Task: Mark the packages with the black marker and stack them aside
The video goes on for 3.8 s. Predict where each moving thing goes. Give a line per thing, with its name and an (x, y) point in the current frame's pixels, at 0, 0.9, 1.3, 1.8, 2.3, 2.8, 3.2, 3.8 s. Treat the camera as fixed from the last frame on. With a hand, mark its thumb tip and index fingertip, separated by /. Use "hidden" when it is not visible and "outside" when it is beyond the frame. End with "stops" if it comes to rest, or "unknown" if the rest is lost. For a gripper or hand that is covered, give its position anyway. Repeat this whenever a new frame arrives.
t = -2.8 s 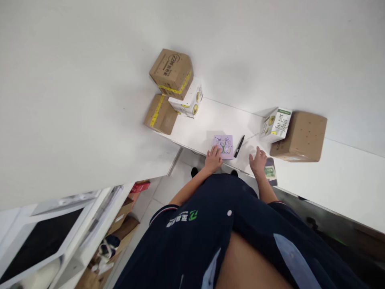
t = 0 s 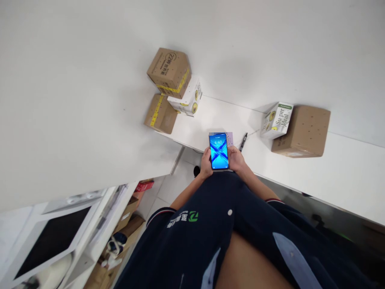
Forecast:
smartphone with patterned case: (219, 152) (220, 151) (233, 152) (265, 155) (268, 159) (269, 162) stops
small purple cartoon box: (229, 140) (229, 140) (229, 140) (229, 140) (229, 140) (224, 142) (237, 124) (258, 119)
black marker: (243, 142) (243, 142) (243, 142) (243, 142) (243, 142) (243, 142) (247, 148) (251, 155)
right hand: (226, 149)/(221, 145) (226, 147)/(220, 145) (239, 149)/(230, 148) (263, 155)/(266, 151) (261, 161)/(273, 157) (212, 154)/(220, 141) (223, 136)/(232, 126) (249, 139)/(255, 135)

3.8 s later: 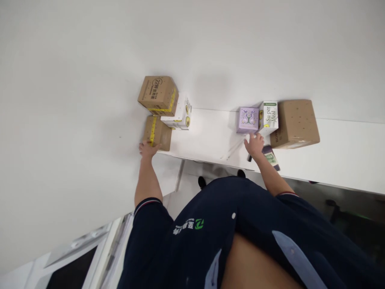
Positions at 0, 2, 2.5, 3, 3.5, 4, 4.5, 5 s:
black marker: (250, 155) hidden hidden (236, 149) (249, 147) (259, 144) (245, 144) (248, 155)
plain brown box with yellow tape: (158, 133) (221, 147) (221, 146) (222, 147) (220, 147) (220, 146) (218, 150) (218, 157)
left hand: (162, 145)/(150, 142) (217, 155)/(210, 151) (219, 155)/(210, 151) (217, 155)/(208, 150) (229, 165)/(218, 153) (216, 167)/(213, 152) (208, 157)/(198, 147) (193, 162)/(198, 161)

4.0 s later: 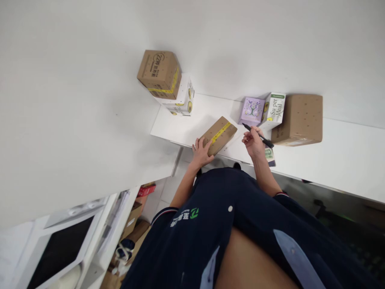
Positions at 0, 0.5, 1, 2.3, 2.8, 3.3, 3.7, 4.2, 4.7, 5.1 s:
black marker: (258, 136) (245, 134) (246, 147) hidden (253, 141) (249, 139) (243, 141) stops
plain brown box with yellow tape: (219, 136) (216, 139) (216, 146) (213, 134) (229, 138) stops
left hand: (212, 157)/(212, 141) (206, 146)/(197, 135) (190, 150)/(195, 149) (203, 146)/(206, 139) (226, 153)/(227, 146) (230, 150)/(230, 143) stops
right hand: (252, 129)/(250, 129) (238, 129)/(238, 129) (238, 142)/(238, 143) unknown

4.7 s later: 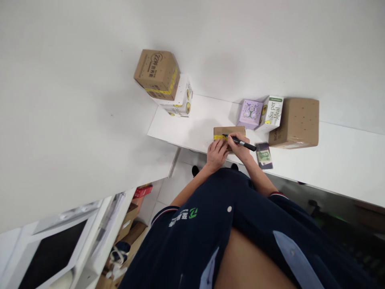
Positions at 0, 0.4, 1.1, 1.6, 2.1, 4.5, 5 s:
smartphone with patterned case: (264, 156) (264, 156) (264, 156) (264, 156) (263, 153) (225, 152) (226, 152)
black marker: (241, 143) (242, 142) (250, 145) hidden hidden hidden hidden
right hand: (228, 135)/(228, 139) (228, 136)/(228, 139) (251, 140)/(250, 135) (245, 145)/(246, 135) (257, 160)/(268, 152) (231, 147)/(220, 147) (231, 147)/(219, 145)

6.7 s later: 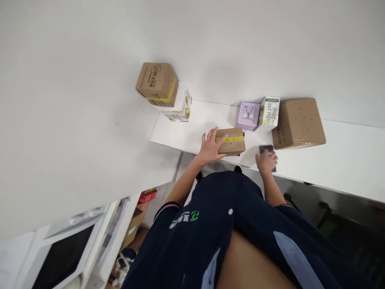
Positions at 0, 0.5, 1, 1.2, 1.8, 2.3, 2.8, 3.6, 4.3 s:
plain brown box with yellow tape: (229, 141) (217, 141) (216, 117) (224, 110) (230, 110) stops
printed brown box with shipping label: (157, 84) (157, 84) (157, 84) (157, 84) (158, 84) (158, 86) (163, 113) (223, 145) (215, 140)
left hand: (225, 155)/(226, 135) (214, 155)/(208, 130) (219, 137)/(202, 127) (226, 131)/(218, 124) (167, 92)/(139, 79) (166, 99)/(146, 85) (145, 129)/(155, 127) (227, 159)/(218, 146) (208, 148)/(201, 140)
right hand: (258, 154)/(265, 151) (241, 152)/(243, 152) stops

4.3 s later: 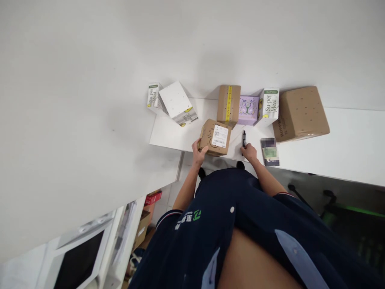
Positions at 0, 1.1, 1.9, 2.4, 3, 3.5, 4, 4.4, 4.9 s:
black marker: (244, 140) (245, 140) (246, 140) (246, 143) (228, 141) (236, 142) (242, 136) (251, 136) (244, 141)
printed brown box with shipping label: (215, 138) (212, 139) (212, 138) (212, 138) (203, 138) (212, 138) stops
left hand: (208, 146)/(200, 139) (199, 146)/(198, 143) (203, 149)/(200, 146) (215, 146)/(214, 139) (196, 147)/(196, 141) (209, 147)/(207, 141) (217, 147)/(218, 141) (217, 147)/(218, 141) (219, 148)/(221, 139)
right hand: (243, 148)/(245, 148) (243, 147)/(245, 148) (244, 147)/(245, 147) (243, 148)/(244, 149) (225, 144)/(224, 144) (232, 144)/(234, 145) (243, 134)/(240, 131) (250, 129)/(249, 135) (234, 136)/(238, 137)

